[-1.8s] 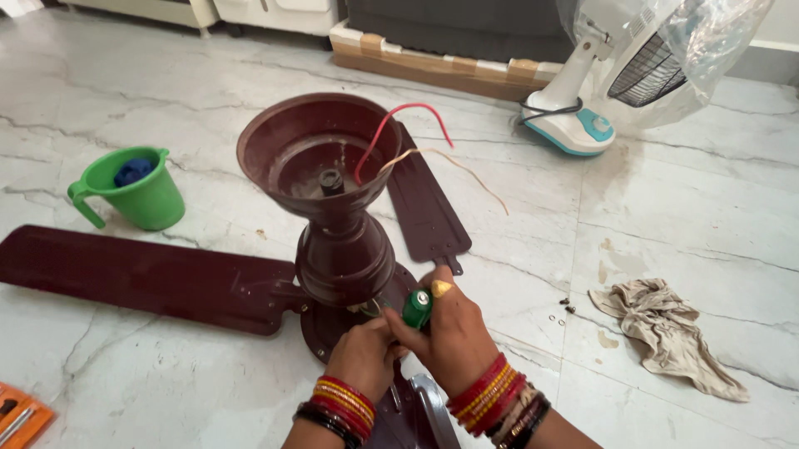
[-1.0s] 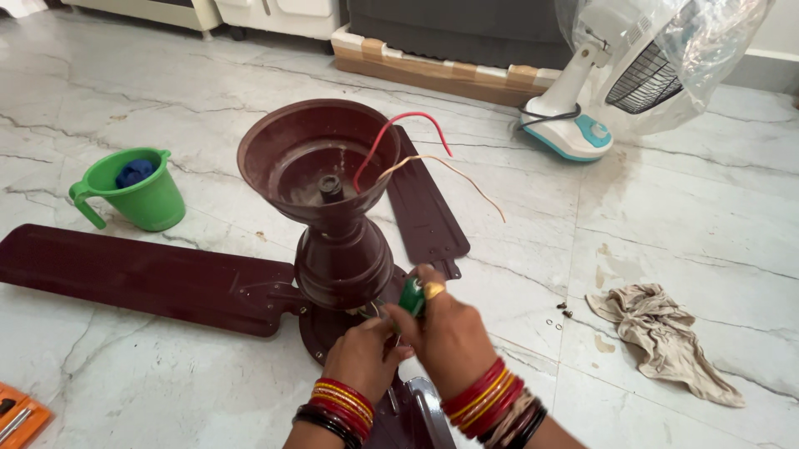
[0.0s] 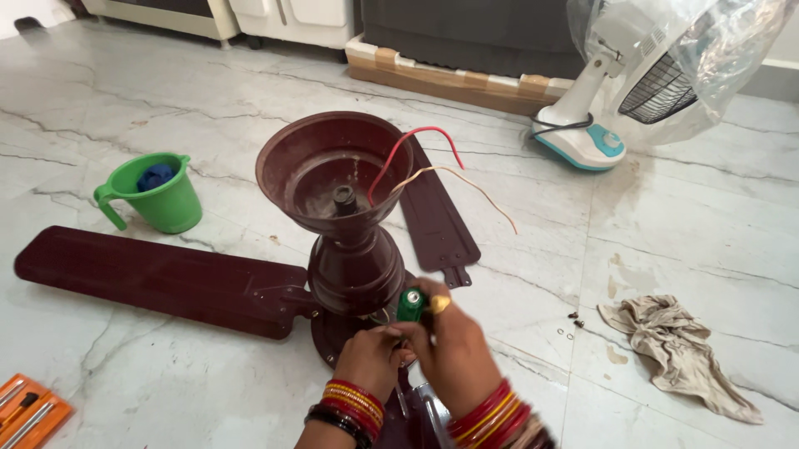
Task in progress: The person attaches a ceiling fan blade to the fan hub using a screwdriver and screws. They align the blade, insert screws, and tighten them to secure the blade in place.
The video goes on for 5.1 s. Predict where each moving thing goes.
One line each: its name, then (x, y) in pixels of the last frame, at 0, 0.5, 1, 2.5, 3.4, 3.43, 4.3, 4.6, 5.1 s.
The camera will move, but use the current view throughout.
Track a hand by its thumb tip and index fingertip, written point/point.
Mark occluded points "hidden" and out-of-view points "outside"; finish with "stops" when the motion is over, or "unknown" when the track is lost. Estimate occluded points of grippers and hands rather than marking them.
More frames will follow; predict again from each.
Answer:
green-handled screwdriver: (409, 307) (401, 304) (398, 316) (417, 300) (406, 305) (411, 304) (440, 299) (423, 315) (495, 318)
left hand: (406, 348)/(403, 343) (401, 348)/(400, 348) (397, 348)/(393, 348) (405, 345)/(406, 341) (402, 341)/(409, 345) (402, 343)/(409, 345) (414, 351)/(409, 341) (410, 351)/(406, 353) (433, 349)/(444, 349)
right hand: (403, 320)/(411, 279) (400, 319)/(382, 290) (390, 332)/(399, 285) (409, 312)/(411, 272) (403, 320)/(410, 279) (406, 319)/(412, 278) (407, 283)/(410, 311) (399, 292)/(396, 315) (485, 293)/(489, 300)

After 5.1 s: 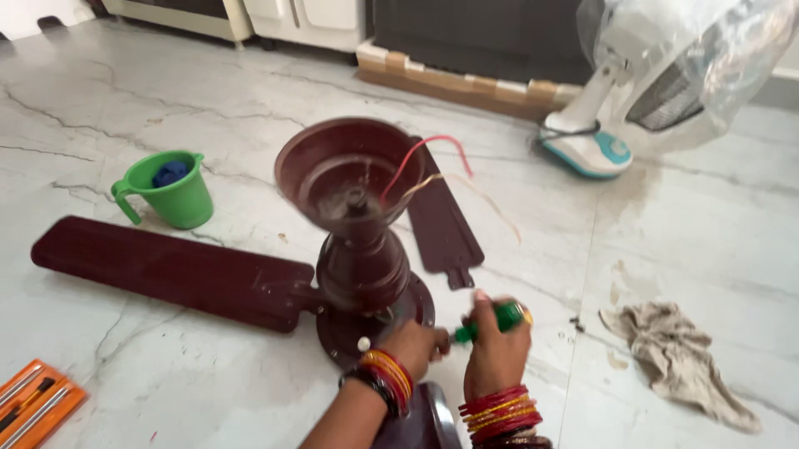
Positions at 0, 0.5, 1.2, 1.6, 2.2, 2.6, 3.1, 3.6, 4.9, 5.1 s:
green-handled screwdriver: (489, 323) (442, 301) (425, 308) (420, 308) (403, 320) (410, 328) (413, 323) (412, 330) (414, 312) (407, 311)
left hand: (428, 351)/(439, 353) (409, 342)/(414, 338) (413, 348)/(400, 337) (411, 350)/(398, 339) (407, 358)/(393, 356) (401, 352)/(397, 355) (395, 352)/(399, 348) (415, 363)/(400, 361) (392, 341)/(393, 347) (391, 343)/(389, 345)
right hand: (480, 298)/(483, 305) (418, 320)/(430, 320) (419, 329)/(413, 310) (409, 332)/(401, 297) (405, 332)/(389, 318) (425, 338)/(403, 308) (393, 315)/(398, 319) (391, 289)/(409, 334) (408, 302)/(409, 294) (389, 315)/(404, 298)

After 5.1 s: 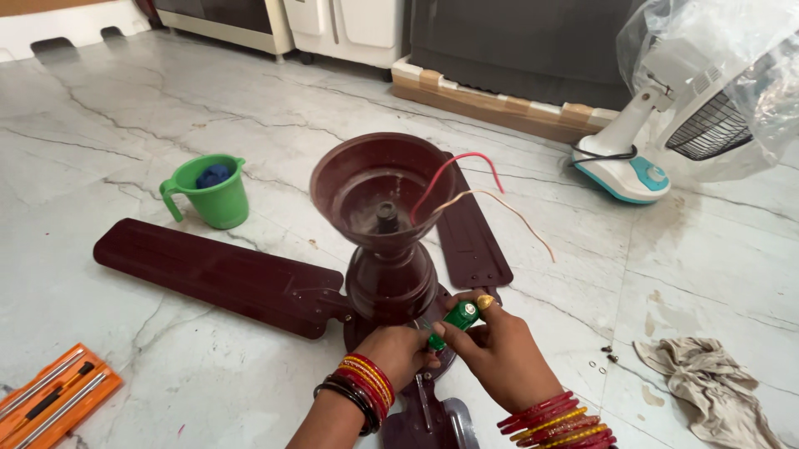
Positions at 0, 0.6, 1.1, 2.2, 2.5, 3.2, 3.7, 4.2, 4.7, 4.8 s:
green-handled screwdriver: (454, 322) (446, 325) (447, 326) (423, 336) (435, 343) (429, 330) (422, 333) (421, 328) (419, 336) (424, 335)
left hand: (433, 354)/(430, 356) (431, 363)/(427, 356) (434, 365)/(427, 361) (414, 364)/(422, 351) (417, 375)/(414, 357) (426, 367)/(414, 352) (427, 367)/(409, 343) (415, 364)/(421, 344) (416, 364)/(413, 354) (418, 363)/(416, 354)
right hand: (438, 324)/(451, 310) (435, 328)/(444, 312) (434, 330)/(443, 313) (423, 346)/(422, 316) (405, 343)/(429, 316) (424, 341)/(413, 312) (421, 346)/(410, 310) (405, 346)/(420, 318) (414, 355)/(402, 305) (419, 352)/(408, 311)

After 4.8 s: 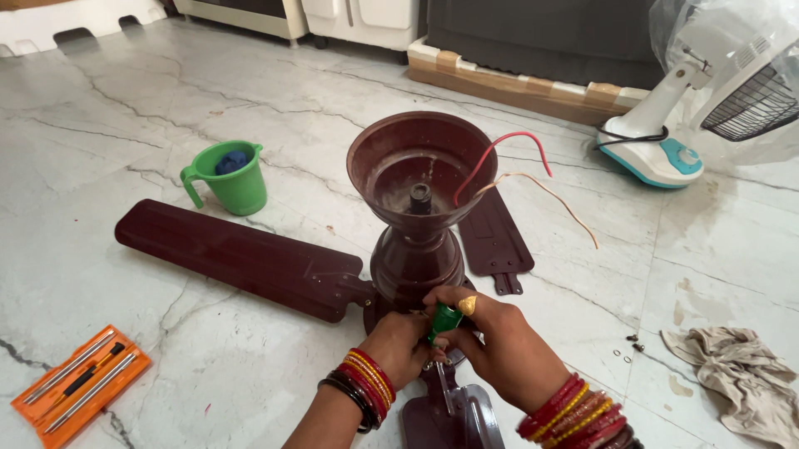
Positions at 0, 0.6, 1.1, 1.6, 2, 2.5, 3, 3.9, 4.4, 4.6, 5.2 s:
left hand: (437, 349)/(434, 340) (433, 343)/(447, 321) (434, 347)/(441, 332) (442, 349)/(436, 323) (435, 349)/(439, 325) (427, 345)/(439, 330) (432, 348)/(437, 332) (431, 342)/(441, 337) (448, 358)/(435, 346) (441, 349)/(437, 339) (425, 346)/(425, 337)
right hand: (439, 338)/(429, 296) (440, 323)/(451, 289) (451, 332)/(435, 292) (465, 337)/(428, 297) (451, 334)/(423, 295) (436, 320)/(446, 291) (430, 332)/(428, 283) (436, 330)/(441, 289) (445, 337)/(439, 294) (436, 334)/(451, 285) (427, 342)/(412, 302)

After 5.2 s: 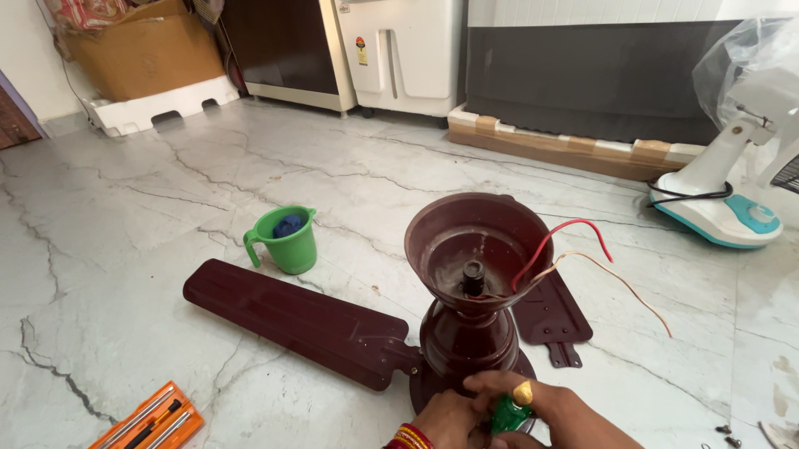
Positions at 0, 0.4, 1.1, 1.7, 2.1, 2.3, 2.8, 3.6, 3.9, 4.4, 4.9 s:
green-handled screwdriver: (508, 415) (509, 414) (513, 418) (524, 398) (530, 401) (523, 404) (521, 410) hidden hidden hidden hidden
left hand: (484, 432)/(484, 420) (496, 443)/(486, 433) (495, 446)/(500, 432) outside/(499, 442) outside outside (483, 446)/outside (486, 439)/(485, 437) outside (483, 447)/(469, 448) (472, 379)/(472, 376)
right hand: (492, 435)/(473, 385) (506, 434)/(496, 393) (490, 437)/(491, 390) (483, 380)/(504, 427) (492, 376)/(509, 423) (490, 373)/(491, 416) (499, 370)/(489, 402) (444, 406)/(485, 442) (484, 370)/(497, 419) (494, 370)/(490, 420) (471, 367)/(464, 419)

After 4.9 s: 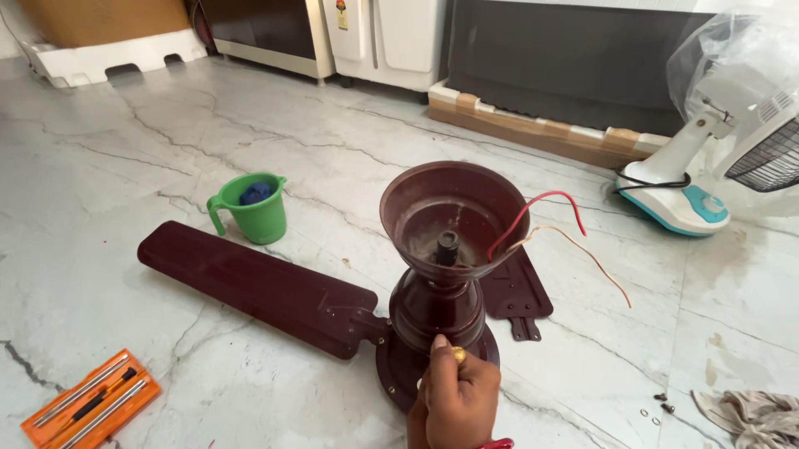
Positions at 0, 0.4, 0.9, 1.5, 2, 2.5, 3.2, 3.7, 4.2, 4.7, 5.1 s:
green-handled screwdriver: hidden hidden hidden hidden hidden (490, 408) (529, 391) (518, 385) (512, 388) (508, 396) (496, 389)
left hand: (443, 352)/(443, 349) (461, 386)/(454, 378) (449, 378)/(456, 377) (473, 400)/(465, 386) (499, 406)/(491, 382) (495, 423)/(493, 404) (513, 412)/(504, 397) (500, 409)/(498, 397) (496, 411)/(490, 397) (500, 419)/(487, 395) (507, 410)/(495, 381)
right hand: (442, 339)/(433, 389) (453, 339)/(444, 389) (488, 334)/(465, 379) (442, 345)/(437, 394) (449, 345)/(465, 392) (499, 331)/(516, 379) (531, 321)/(526, 355) (508, 333)/(512, 366) (499, 336)/(503, 368) (500, 352)/(498, 373) (453, 386)/(470, 404)

